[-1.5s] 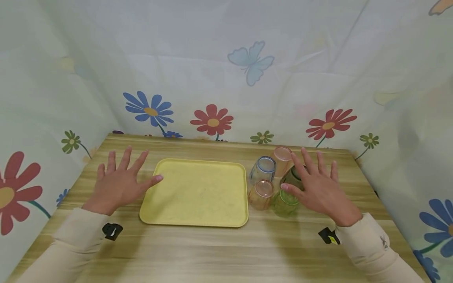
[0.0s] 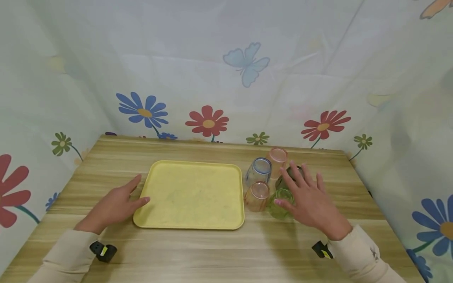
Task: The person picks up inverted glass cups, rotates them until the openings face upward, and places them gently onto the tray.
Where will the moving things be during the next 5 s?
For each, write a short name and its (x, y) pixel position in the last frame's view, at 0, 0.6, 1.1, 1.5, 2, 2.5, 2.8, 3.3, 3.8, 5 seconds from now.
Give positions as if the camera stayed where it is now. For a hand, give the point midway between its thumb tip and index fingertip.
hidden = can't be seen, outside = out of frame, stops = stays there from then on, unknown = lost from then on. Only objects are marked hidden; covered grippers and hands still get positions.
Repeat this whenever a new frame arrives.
light green glass cup: (281, 204) (281, 204) (281, 204) (281, 204) (281, 204) (281, 204) (276, 204) (278, 204) (278, 201) (283, 196)
left hand: (144, 185) (144, 188) (142, 190) (140, 195) stops
right hand: (273, 183) (273, 188) (271, 193) (271, 194) (270, 196) (273, 197) (273, 197) (275, 196) (275, 194) (280, 189)

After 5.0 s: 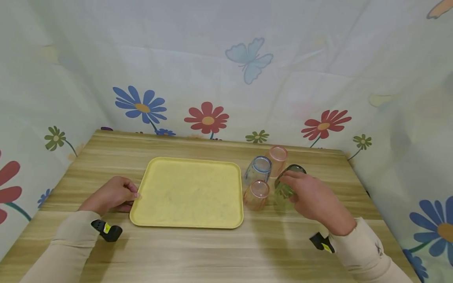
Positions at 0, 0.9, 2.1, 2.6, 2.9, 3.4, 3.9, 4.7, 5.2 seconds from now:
light green glass cup: (284, 196) (284, 188) (275, 181) (265, 183) (262, 182) (258, 178) (254, 174) (249, 168) (242, 168)
right hand: (280, 189) (280, 185) (268, 179) (262, 176) (259, 175) (254, 173) (250, 169) (245, 163) (239, 163)

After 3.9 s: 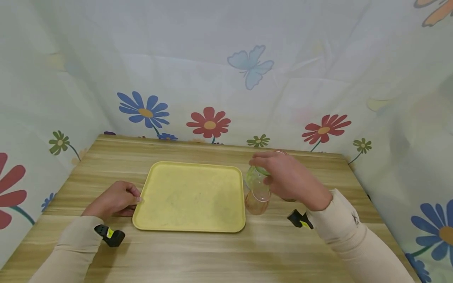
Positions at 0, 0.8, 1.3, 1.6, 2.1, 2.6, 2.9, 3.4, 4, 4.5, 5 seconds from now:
light green glass cup: (256, 177) (251, 171) (245, 171) (241, 170) (237, 168) (233, 168) (230, 167) (225, 167) (220, 166) (216, 167) (209, 167)
right hand: (252, 172) (247, 166) (241, 166) (238, 165) (233, 163) (230, 162) (226, 161) (221, 160) (216, 159) (211, 160) (205, 161)

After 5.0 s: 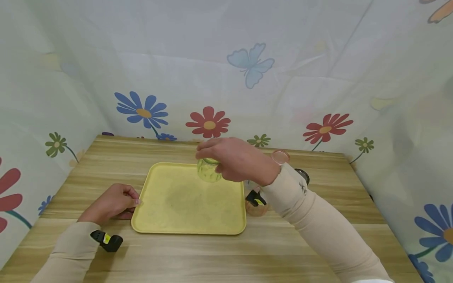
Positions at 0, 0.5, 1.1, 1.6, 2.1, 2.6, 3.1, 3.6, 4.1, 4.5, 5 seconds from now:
light green glass cup: (209, 169) (205, 169) (199, 168) (195, 169) (192, 170) (189, 170) (185, 169) (182, 169) (184, 166) (185, 165) (187, 165)
left hand: (138, 199) (139, 199) (139, 199) (138, 200) (139, 199) (139, 194) (153, 182) (168, 173) (177, 170) (174, 165) (177, 166)
right hand: (204, 162) (201, 163) (194, 163) (190, 162) (189, 164) (189, 163) (186, 163) (184, 163) (185, 161) (187, 160) (190, 161)

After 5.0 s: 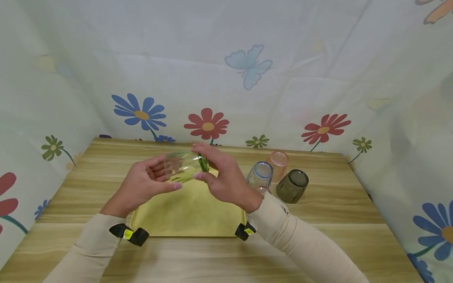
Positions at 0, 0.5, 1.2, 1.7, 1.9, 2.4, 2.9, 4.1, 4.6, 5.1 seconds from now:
light green glass cup: (185, 167) (190, 167) (185, 168) (190, 166) (192, 164) (190, 163) (187, 163) (166, 158) (162, 156) (159, 155)
left hand: (175, 168) (177, 167) (182, 167) (184, 163) (184, 161) (183, 157) (182, 155) (161, 149) (156, 148) (154, 146)
right hand: (189, 162) (191, 165) (185, 171) (189, 163) (190, 161) (193, 155) (192, 155) (170, 149) (167, 149) (164, 146)

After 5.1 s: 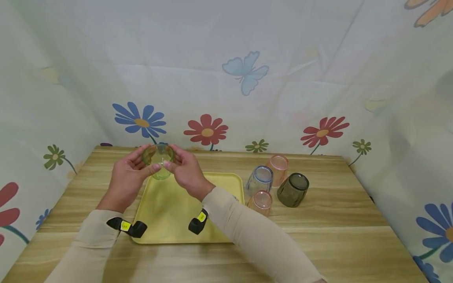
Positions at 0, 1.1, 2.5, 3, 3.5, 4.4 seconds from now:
light green glass cup: (159, 161) (159, 168) (161, 174) stops
left hand: (154, 152) (155, 161) (157, 166) (154, 164) (155, 171) (148, 195)
right hand: (164, 152) (162, 159) (165, 164) (164, 163) (163, 169) (188, 184)

